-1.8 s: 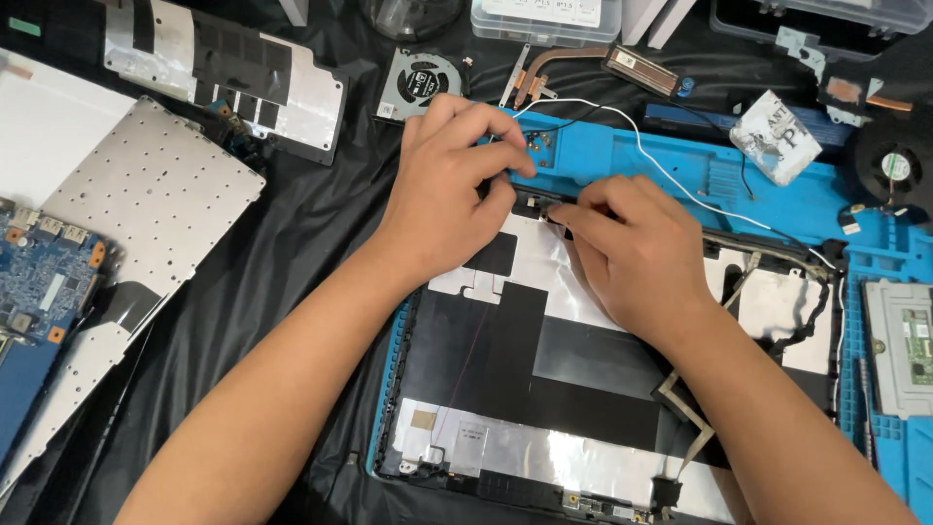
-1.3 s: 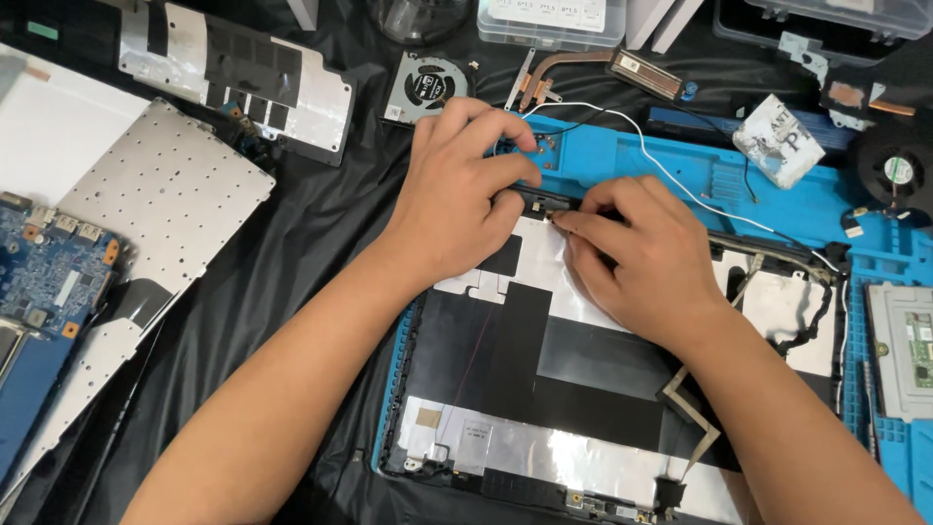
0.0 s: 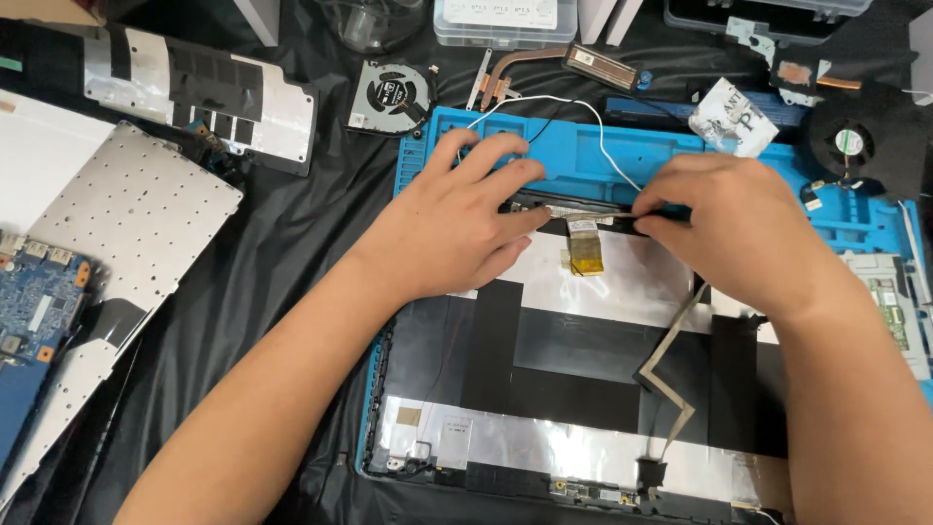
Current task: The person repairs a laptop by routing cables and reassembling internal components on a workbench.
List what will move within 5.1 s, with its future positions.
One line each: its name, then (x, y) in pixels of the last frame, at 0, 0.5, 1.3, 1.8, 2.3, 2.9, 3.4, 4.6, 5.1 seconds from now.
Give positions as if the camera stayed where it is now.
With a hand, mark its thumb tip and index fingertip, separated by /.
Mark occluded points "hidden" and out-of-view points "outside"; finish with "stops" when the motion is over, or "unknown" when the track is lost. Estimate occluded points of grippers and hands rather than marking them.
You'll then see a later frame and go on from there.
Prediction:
gray display cable with yellow-taped connector: (630, 217) (631, 220) (682, 245) (679, 248) (677, 243) (680, 242) (730, 241) (730, 284) (734, 274)
left hand: (521, 246)/(538, 219) (524, 252)/(540, 216) (617, 307)/(606, 211) (619, 308)/(614, 217) (631, 307)/(623, 217) (627, 305)/(621, 218) (615, 294)/(626, 216) (680, 304)/(686, 238) (680, 304)/(684, 237)
right hand: (647, 225)/(645, 213) (661, 226)/(642, 217) (640, 217)/(649, 212) (635, 218)/(650, 207) (641, 215)/(657, 197) (642, 215)/(648, 202) (732, 226)/(750, 195) (705, 236)/(729, 226) (707, 234)/(735, 201)

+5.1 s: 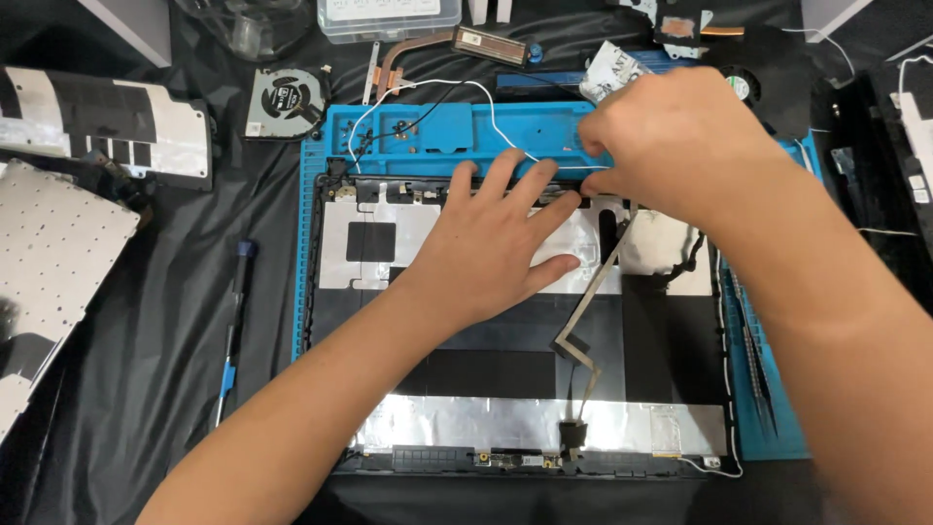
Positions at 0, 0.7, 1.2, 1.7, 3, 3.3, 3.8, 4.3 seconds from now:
gray display cable with yellow-taped connector: (624, 226) (636, 217) (642, 207) (636, 223) (633, 226) (662, 204) (666, 197) (628, 229)
left hand: (575, 263)/(569, 198) (573, 262)/(587, 199) (631, 280)/(641, 195) (642, 278)/(641, 200) (644, 269)/(655, 194) (642, 273)/(652, 199) (658, 268)/(663, 193) (647, 196)/(659, 167)
right hand: (599, 191)/(616, 154) (657, 202)/(660, 191) (658, 204)/(662, 187) (663, 201)/(672, 170) (685, 213)/(730, 198) (705, 189)/(711, 174) (694, 192)/(713, 173) (695, 192)/(707, 180)

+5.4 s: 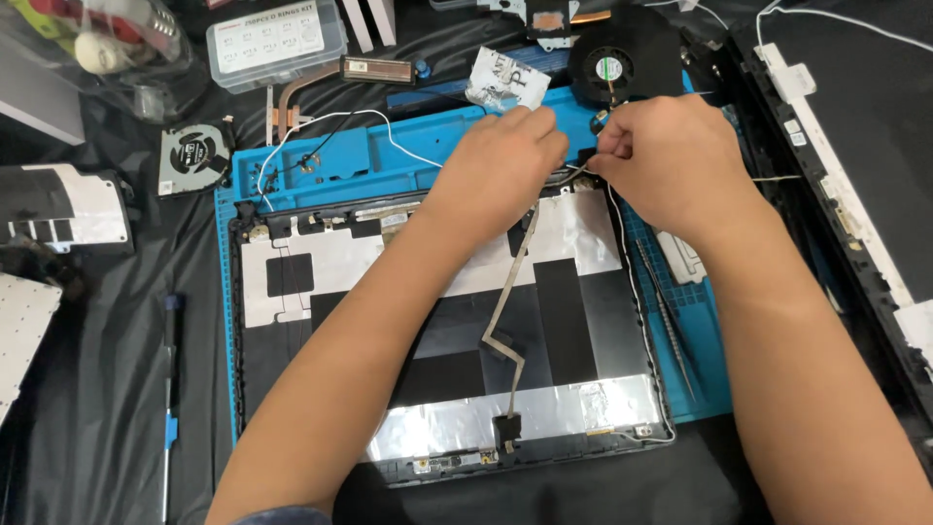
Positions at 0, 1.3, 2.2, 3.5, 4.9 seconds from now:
gray display cable with yellow-taped connector: (536, 209) (530, 233) (526, 231) (526, 236) (530, 227)
left hand: (550, 165)/(549, 161) (570, 181)/(576, 157) (565, 152)/(568, 146) (562, 178)/(569, 134) (538, 153)/(527, 154)
right hand: (594, 165)/(612, 153) (596, 171)/(612, 164) (588, 172)/(611, 161) (588, 159)/(597, 133) (584, 164)/(583, 137)

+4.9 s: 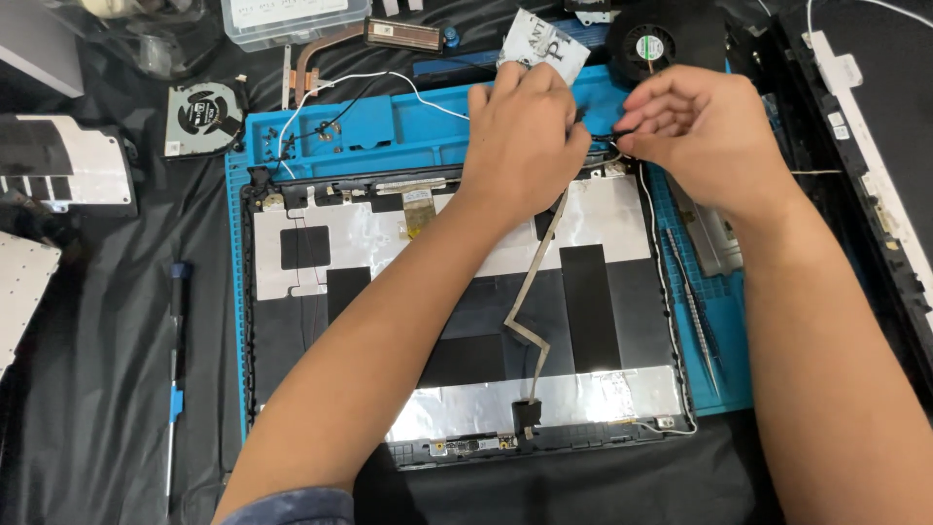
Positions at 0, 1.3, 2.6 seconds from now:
gray display cable with yellow-taped connector: (561, 207) (560, 209) (541, 240)
left hand: (576, 130)/(564, 130) (579, 128)/(599, 120) (607, 165)/(594, 141)

